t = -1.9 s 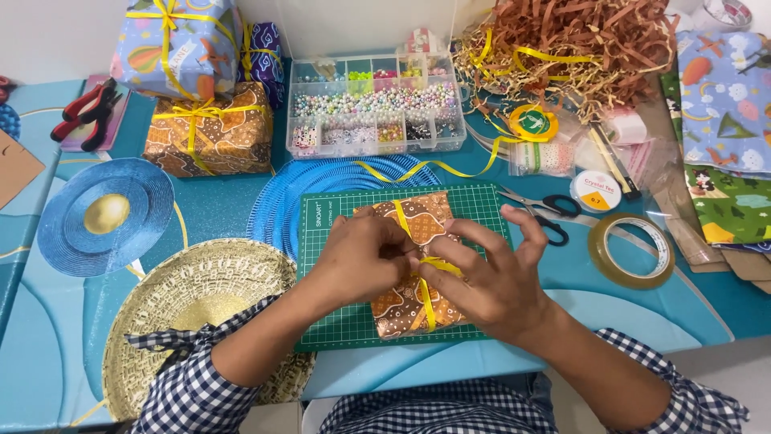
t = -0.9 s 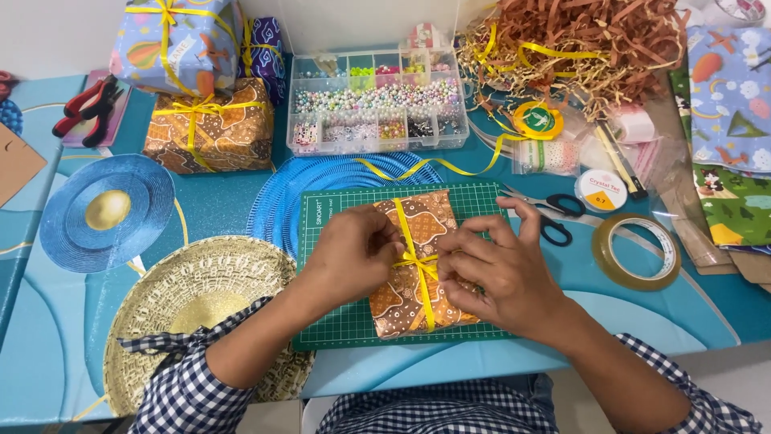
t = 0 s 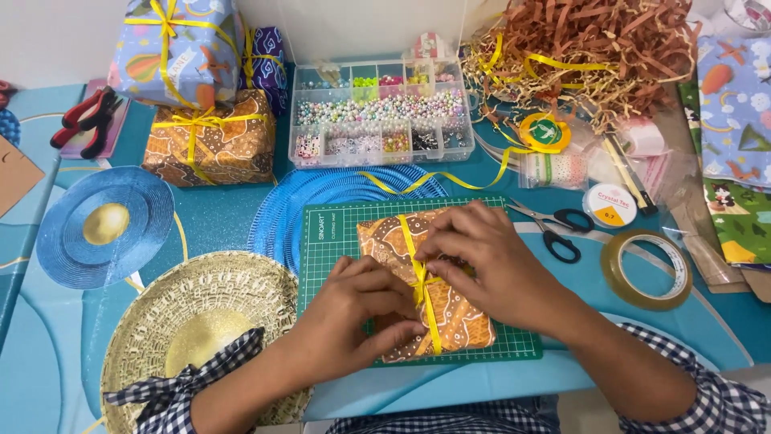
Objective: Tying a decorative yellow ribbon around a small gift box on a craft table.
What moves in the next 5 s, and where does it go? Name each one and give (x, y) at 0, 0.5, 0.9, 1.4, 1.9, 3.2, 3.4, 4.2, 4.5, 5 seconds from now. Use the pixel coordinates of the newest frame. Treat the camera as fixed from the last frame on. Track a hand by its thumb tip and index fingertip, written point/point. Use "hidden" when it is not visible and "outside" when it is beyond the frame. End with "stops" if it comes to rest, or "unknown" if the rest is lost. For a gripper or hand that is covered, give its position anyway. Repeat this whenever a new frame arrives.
brown and orange patterned gift box: (424, 285) (426, 280) (424, 278) (424, 278) (424, 278) (388, 242) (379, 241) (390, 310) (412, 280) (435, 263)
yellow ribbon tied in a bow: (422, 281) (423, 278) (422, 280) (423, 276) (421, 276) (392, 257) (385, 252) (395, 346) (398, 329) (441, 291)
left hand: (425, 333)/(420, 326) (428, 318)/(406, 299) (410, 297)/(412, 277) (411, 290)/(407, 276) (396, 278)/(385, 272) (354, 213)/(330, 171) (333, 203)/(325, 180) (366, 242)/(351, 243) (366, 255)/(342, 258) (364, 257)/(352, 237)
right hand: (428, 267)/(420, 261) (436, 261)/(448, 260) (431, 265)/(427, 267) (446, 243)/(444, 227) (444, 238)/(443, 230) (414, 282)/(413, 213) (406, 254)/(417, 188) (427, 327)/(401, 236) (426, 333)/(433, 225) (439, 306)/(449, 217)

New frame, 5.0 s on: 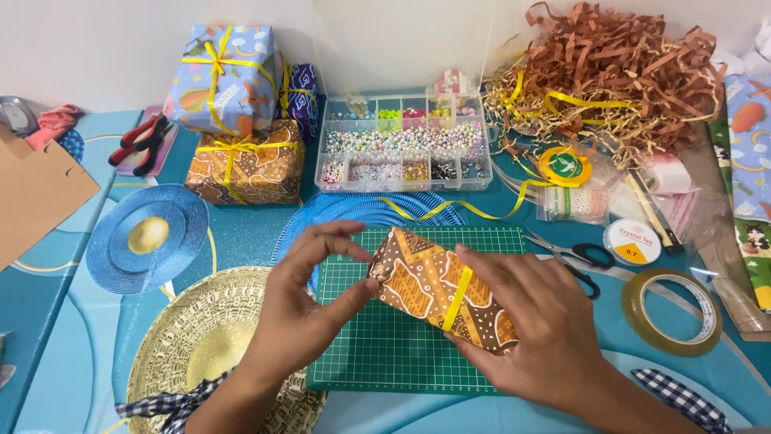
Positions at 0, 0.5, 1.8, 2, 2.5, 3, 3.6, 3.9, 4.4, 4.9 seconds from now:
brown and orange patterned gift box: (446, 293) (445, 302) (418, 257) (415, 241) (410, 277) stops
yellow ribbon tied in a bow: (451, 321) (453, 325) (418, 255) (418, 242) (412, 270) (411, 272) (414, 273) (411, 271) stops
left hand: (378, 283)/(367, 263) (408, 325)/(434, 270) (362, 239)/(373, 231) (355, 238)/(364, 226) (397, 283)/(396, 275) (416, 293)/(417, 291) (426, 310)/(419, 291) (414, 288)/(417, 261) (369, 263)/(376, 257) (307, 258)/(319, 233)
right hand: (449, 335)/(461, 249) (454, 343)/(452, 257) (478, 257)/(471, 204) (452, 278)/(464, 212) (447, 286)/(459, 234) (451, 283)/(434, 284) (438, 292)/(433, 286) (439, 282)/(436, 276) (457, 266)/(460, 264) (470, 232)/(456, 234)

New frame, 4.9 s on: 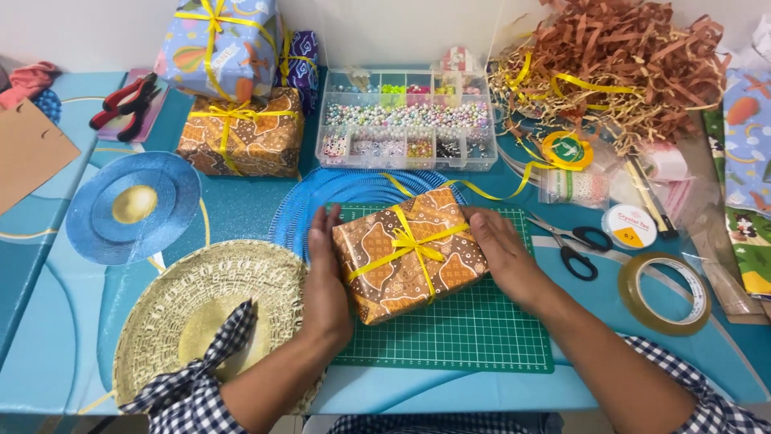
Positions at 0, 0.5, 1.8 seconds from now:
brown and orange patterned gift box: (410, 254) (407, 247) (227, 221)
yellow ribbon tied in a bow: (413, 244) (410, 254) (227, 209)
left hand: (314, 229)/(322, 206) (331, 226)/(285, 167) (180, 235)/(188, 228)
right hand: (479, 209)/(459, 214) (454, 259)/(480, 178) (424, 294)/(410, 238)

